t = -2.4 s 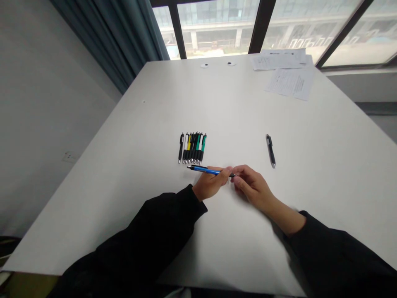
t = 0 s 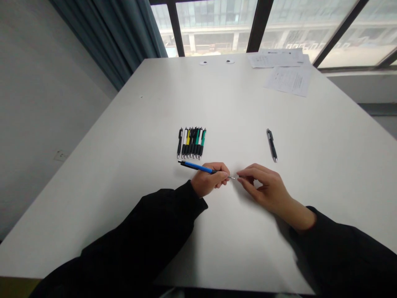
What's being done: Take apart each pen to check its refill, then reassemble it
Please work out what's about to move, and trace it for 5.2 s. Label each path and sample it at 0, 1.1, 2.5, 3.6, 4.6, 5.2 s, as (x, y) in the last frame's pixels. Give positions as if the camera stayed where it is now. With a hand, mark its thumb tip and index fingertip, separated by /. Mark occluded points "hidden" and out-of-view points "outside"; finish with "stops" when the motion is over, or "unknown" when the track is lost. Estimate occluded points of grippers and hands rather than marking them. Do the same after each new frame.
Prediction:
blue pen barrel with black grip: (203, 169) (204, 170) (197, 164) (204, 169) (198, 162) (198, 162)
thin pen refill: hidden hidden (227, 167) (236, 174) (239, 188) (240, 185)
small pen spring: (233, 177) (234, 178) (237, 187) (239, 184) stops
left hand: (228, 175)/(227, 179) (230, 173)/(229, 179) (225, 164)/(221, 169) (233, 173)/(229, 177) (220, 159)/(218, 165) (221, 159)/(219, 166)
right hand: (241, 181)/(236, 177) (241, 185)/(236, 186) (246, 190)/(248, 192) (245, 180)/(241, 179) (253, 191)/(258, 193) (253, 189)/(260, 190)

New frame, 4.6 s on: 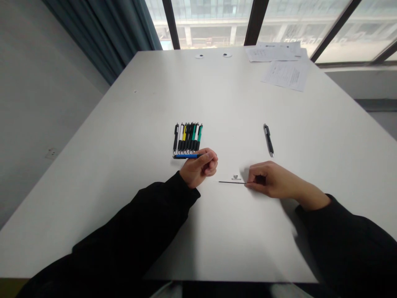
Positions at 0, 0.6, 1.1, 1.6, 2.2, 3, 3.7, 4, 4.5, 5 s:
blue pen barrel with black grip: (194, 156) (194, 157) (194, 157) (206, 166) (230, 173) (232, 185) (235, 182) stops
left hand: (215, 153)/(214, 160) (216, 153)/(215, 161) (217, 154)/(215, 161) (228, 168)/(231, 172) (228, 171)/(229, 169) (224, 190)/(223, 184) (221, 185)/(222, 182) (218, 182)/(220, 180) (217, 181)/(218, 177) (216, 181)/(218, 176)
right hand: (249, 185)/(254, 188) (250, 183)/(257, 185) (248, 183)/(257, 183) (244, 186)/(245, 166) (254, 178)/(249, 174) (252, 190)/(257, 189) (252, 189)/(259, 186) stops

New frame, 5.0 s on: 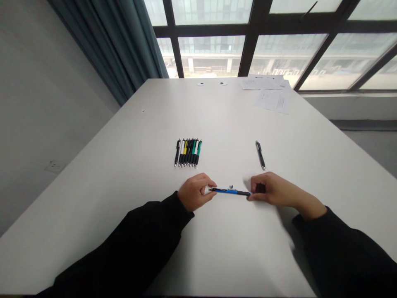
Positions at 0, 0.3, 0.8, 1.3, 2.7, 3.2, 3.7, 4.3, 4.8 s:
blue pen barrel with black grip: (230, 191) (230, 192) (230, 191) (236, 194) (221, 209) (222, 211) (224, 215) (223, 211) (224, 210)
thin pen refill: (232, 191) (232, 191) (232, 191) (232, 191) (241, 178) (247, 171) (250, 186) (243, 187) hidden
left hand: (214, 192)/(216, 188) (214, 192)/(216, 188) (215, 192)/(216, 190) (226, 205)/(228, 196) (228, 207)/(230, 206) (230, 210)/(231, 207) (232, 217)/(234, 212) (234, 210)/(233, 206) (235, 212)/(231, 207)
right hand: (249, 199)/(255, 195) (250, 199)/(255, 195) (252, 196)/(252, 195) (254, 187)/(257, 187) (251, 186)/(258, 186) (266, 179)/(263, 174) (260, 169)/(261, 174) (250, 178)/(250, 180) (237, 192)/(241, 197)

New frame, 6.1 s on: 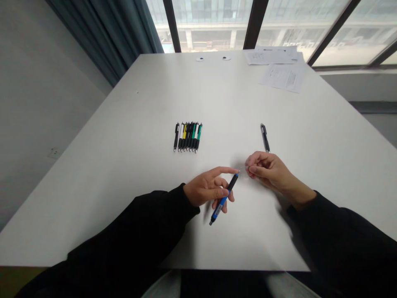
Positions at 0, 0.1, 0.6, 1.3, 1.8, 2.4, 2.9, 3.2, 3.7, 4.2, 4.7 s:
silver pen tip cone: (233, 170) (233, 170) (233, 170) (233, 170) (233, 170) (244, 170) (242, 176) (242, 176) (242, 177) (241, 179) (241, 180)
small pen spring: (246, 169) (245, 171) (246, 173) (244, 179) (242, 176) (240, 174) hidden hidden hidden hidden hidden
left hand: (231, 192)/(237, 171) (232, 195)/(238, 174) (232, 197)/(238, 177) (235, 198)/(239, 181) (234, 197)/(238, 181) (233, 196)/(237, 180) (235, 196)/(234, 191) stops
right hand: (248, 169)/(250, 167) (249, 170)/(250, 167) (248, 172)/(248, 170) (246, 180)/(245, 178) (241, 174)/(235, 163) (243, 175)/(242, 167) (245, 180)/(241, 170) (244, 181)/(241, 172) (244, 181)/(240, 172) (243, 183)/(239, 176) (239, 179)/(243, 187)

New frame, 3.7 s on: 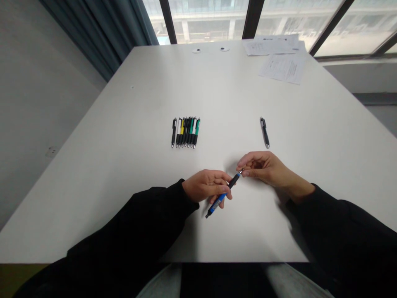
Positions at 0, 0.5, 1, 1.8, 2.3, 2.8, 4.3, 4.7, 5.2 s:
blue pen barrel with black grip: (223, 195) (222, 197) (223, 197) (222, 197) (221, 198) (216, 177) (233, 159) (231, 158) (229, 153)
silver pen tip cone: (241, 172) (240, 175) (240, 176) hidden hidden (198, 187) hidden hidden hidden
left hand: (234, 190)/(233, 186) (234, 190)/(233, 186) (235, 192)/(234, 188) (235, 194)/(233, 188) (235, 200)/(233, 187) (230, 183)/(235, 170) (216, 163)/(214, 161) (216, 162)/(211, 160) (223, 171)/(214, 170)
right hand: (243, 177)/(240, 168) (243, 178)/(238, 171) (238, 175)/(243, 182) (238, 178)/(250, 188) (234, 180)/(252, 186) (234, 160)/(236, 178) (253, 150)/(242, 150) (252, 146)/(242, 148) (218, 165)/(219, 160)

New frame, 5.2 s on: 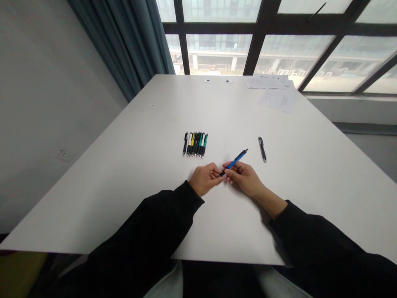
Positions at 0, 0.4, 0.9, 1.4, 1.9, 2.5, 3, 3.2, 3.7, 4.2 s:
blue pen barrel with black grip: (233, 163) (235, 157) (246, 154) (255, 152) (256, 155) (257, 150) stops
left hand: (227, 179)/(220, 177) (226, 175)/(223, 175) (232, 174)/(228, 177) (230, 178)/(226, 182) (230, 178)/(226, 183) (230, 179)/(226, 183) (229, 179)/(226, 183) (230, 179)/(227, 183) (214, 165)/(212, 167) (204, 158)/(202, 155)
right hand: (224, 173)/(224, 169) (223, 168)/(226, 177) (243, 163)/(246, 168) (252, 159)/(260, 169) (257, 168)/(262, 174) (260, 166)/(262, 171) (258, 162)/(262, 171) stops

